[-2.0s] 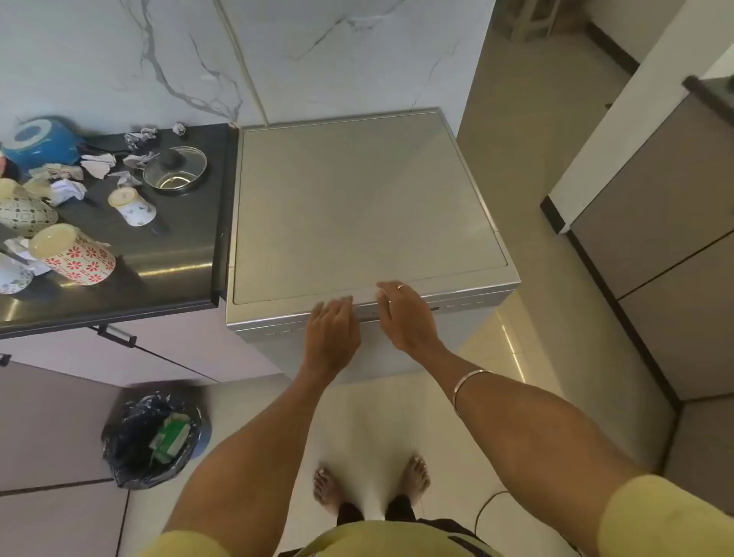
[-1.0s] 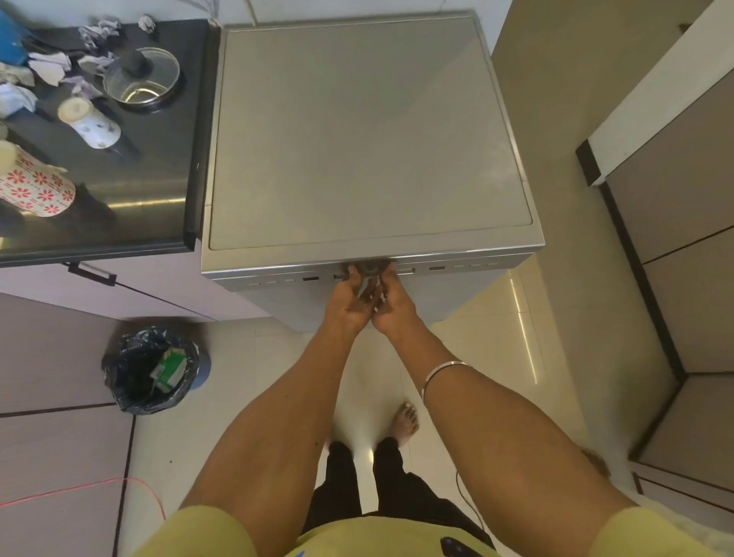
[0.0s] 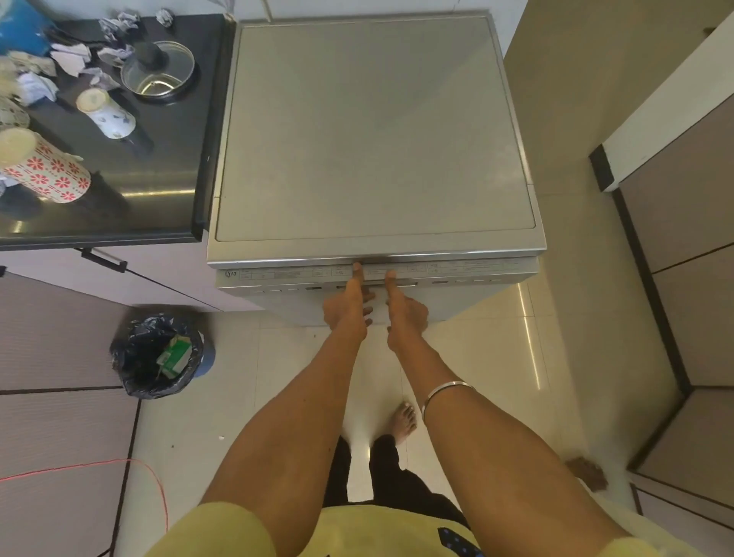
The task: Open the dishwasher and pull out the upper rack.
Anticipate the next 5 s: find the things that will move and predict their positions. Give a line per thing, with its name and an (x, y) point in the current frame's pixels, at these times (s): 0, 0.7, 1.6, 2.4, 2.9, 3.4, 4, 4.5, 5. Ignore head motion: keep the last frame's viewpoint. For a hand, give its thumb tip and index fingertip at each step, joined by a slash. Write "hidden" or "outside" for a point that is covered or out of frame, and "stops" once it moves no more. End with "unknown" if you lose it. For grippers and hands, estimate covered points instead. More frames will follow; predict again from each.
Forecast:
steel dishwasher door: (374, 299) (378, 303) (379, 363) (378, 399) stops
left hand: (358, 262)/(369, 290) (365, 294)/(350, 274) (361, 408)/(353, 367) (363, 514)/(358, 473) (370, 528)/(362, 496) (368, 520)/(364, 498) (367, 515)/(363, 490) (376, 478)/(369, 456) (364, 395)/(356, 372)
right hand: (392, 270)/(384, 300) (385, 300)/(395, 267) (399, 402)/(401, 363) (409, 506)/(404, 466) (407, 525)/(399, 491) (405, 523)/(396, 493) (403, 517)/(395, 488) (394, 478)/(401, 452) (400, 384)/(407, 361)

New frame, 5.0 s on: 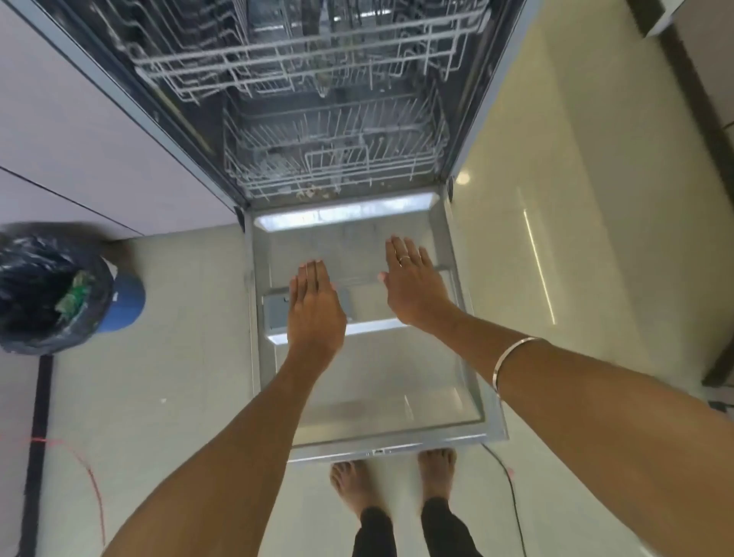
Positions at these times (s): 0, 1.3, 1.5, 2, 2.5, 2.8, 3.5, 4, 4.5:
upper wire dishwasher rack: (310, 34) (311, 12) (312, 34) (319, 102) (335, 225) (337, 228) (338, 215) (341, 196) (341, 196)
left hand: (328, 296)/(312, 260) (283, 86)/(286, 51) (291, 129)/(285, 91) (292, 232)/(297, 221) (303, 413)/(313, 414) (318, 423)/(325, 422) (293, 407)/(280, 369) (204, 487)/(205, 418) outside
right hand: (385, 272)/(394, 236) (373, 75)/(351, 48) (367, 110)/(353, 81) (390, 235)/(377, 212) (406, 405)/(396, 390) (412, 415)/(407, 410) (444, 388)/(452, 360) (426, 433)/(457, 380) (254, 502)/(294, 402)

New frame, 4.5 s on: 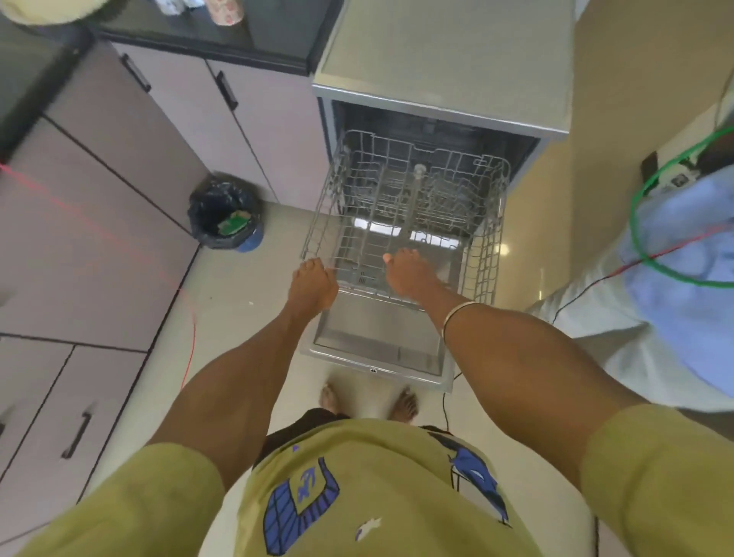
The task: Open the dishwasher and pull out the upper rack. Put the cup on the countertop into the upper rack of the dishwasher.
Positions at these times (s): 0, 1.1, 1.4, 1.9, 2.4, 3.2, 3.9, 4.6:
red floral mug: (225, 10) (225, 10) (225, 10) (225, 10) outside outside (243, 31) (267, 143)
small white cup: (170, 6) (170, 6) (170, 6) (170, 6) outside outside (185, 4) (235, 95)
left hand: (326, 270)/(315, 266) (162, 187)/(161, 180) (169, 126)/(173, 134) (168, 14)/(167, 6) outside outside (180, 10)/outside (218, 108)/(233, 81)
right hand: (396, 256)/(399, 254) (225, 177)/(248, 182) (230, 107)/(252, 112) (240, 6)/(250, 12) outside outside (200, 24)/outside (214, 128)/(258, 112)

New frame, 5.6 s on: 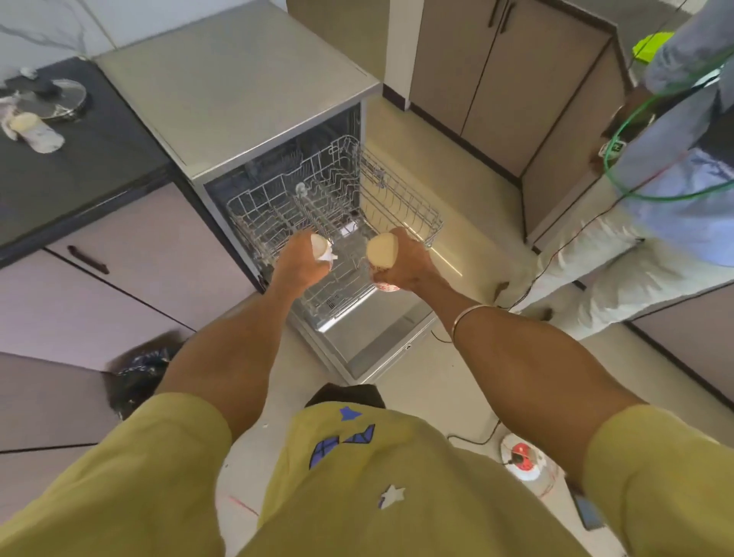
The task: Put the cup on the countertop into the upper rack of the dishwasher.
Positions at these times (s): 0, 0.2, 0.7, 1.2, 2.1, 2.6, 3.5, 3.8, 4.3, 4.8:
red floral mug: (385, 261) (384, 243) (357, 201) (327, 190) (259, 204) (255, 213) (261, 212) stops
small white cup: (320, 247) (320, 245) (303, 230) (291, 232) (280, 241) stops
left hand: (332, 264)/(313, 239) (333, 257)/(310, 232) (318, 235)/(294, 221) (309, 225)/(281, 221) (288, 236)/(258, 223) (284, 244)/(257, 228) (286, 212)/(265, 201) (300, 197)/(276, 189) (274, 206)/(243, 207) (176, 304)/(131, 305)
right hand: (373, 280)/(391, 236) (374, 261)/(387, 219) (350, 217)/(356, 183) (327, 204)/(321, 175) (263, 217)/(253, 194) (265, 226)/(247, 199) (306, 172)/(285, 165) (307, 161)/(292, 157) (281, 174)/(269, 173) (180, 268)/(176, 256)

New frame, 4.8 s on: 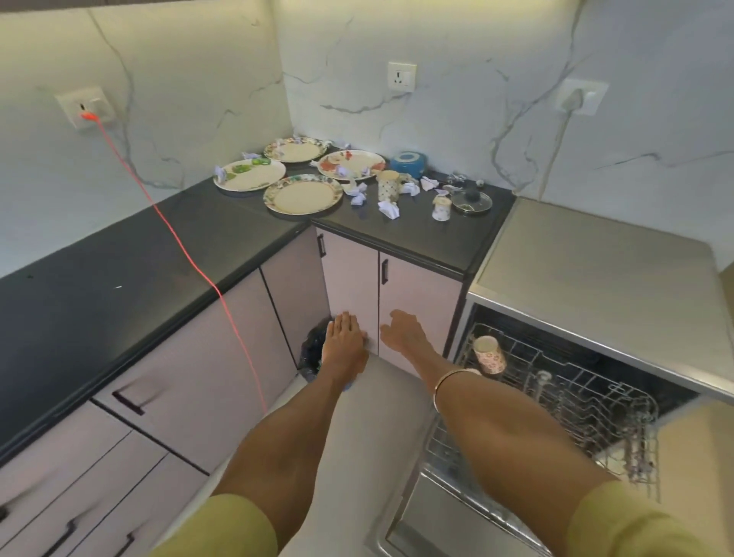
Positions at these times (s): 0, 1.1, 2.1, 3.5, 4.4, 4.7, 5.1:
cream mug with dark lattice pattern: (389, 186) (389, 186) (392, 188) (427, 194) (428, 275) (439, 313) (469, 388)
small white cup with blue motifs: (442, 208) (442, 208) (439, 208) (460, 217) (456, 307) (467, 349) (512, 444)
left hand: (359, 336)/(349, 312) (343, 215)/(344, 206) (395, 186)/(394, 162) (425, 199)/(433, 177) (418, 281)/(438, 258) (433, 322)/(457, 298) (461, 403)/(494, 370)
right hand: (383, 324)/(393, 317) (391, 206)/(403, 209) (431, 198)/(446, 192) (449, 212)/(465, 206) (431, 299)/(457, 299) (445, 341)/(476, 339) (484, 435)/(524, 434)

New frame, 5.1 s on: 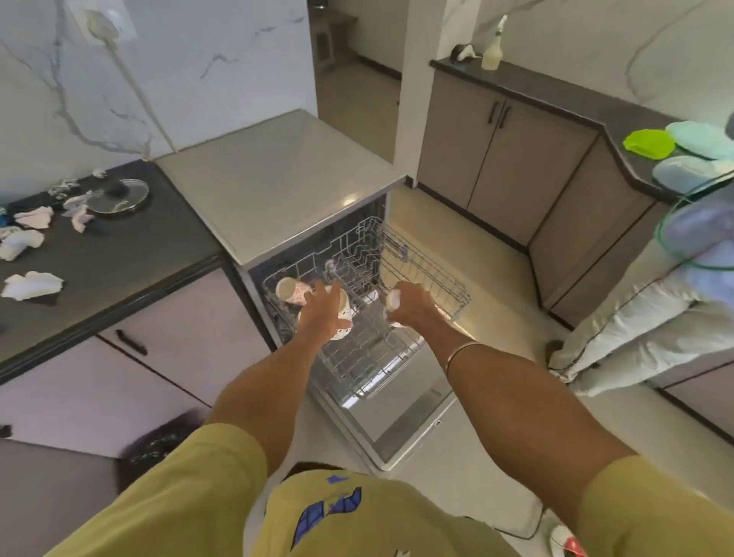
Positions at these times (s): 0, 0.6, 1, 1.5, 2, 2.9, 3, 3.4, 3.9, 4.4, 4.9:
cream mug with dark lattice pattern: (338, 314) (375, 292) (355, 297) (338, 298) (331, 322) (323, 324) stops
small white cup with blue motifs: (393, 306) (427, 285) (403, 277) (373, 300) (352, 343) (344, 361) stops
left hand: (349, 326)/(336, 284) (388, 301)/(368, 269) (369, 302)/(339, 280) (353, 303)/(323, 295) (349, 325)/(319, 317) (342, 331)/(308, 320) (342, 331)/(311, 324) (347, 341)/(323, 330) (348, 313)/(331, 314) (330, 331)/(306, 337) (276, 386)/(244, 387)
right hand: (386, 320)/(394, 291) (423, 292)/(430, 272) (401, 282)/(403, 264) (376, 303)/(368, 291) (355, 344)/(347, 331) (352, 342)/(340, 337) (359, 336)/(346, 331) (370, 316)/(358, 312) (371, 291)/(361, 288) (357, 295)/(346, 293) (316, 336)/(301, 333)

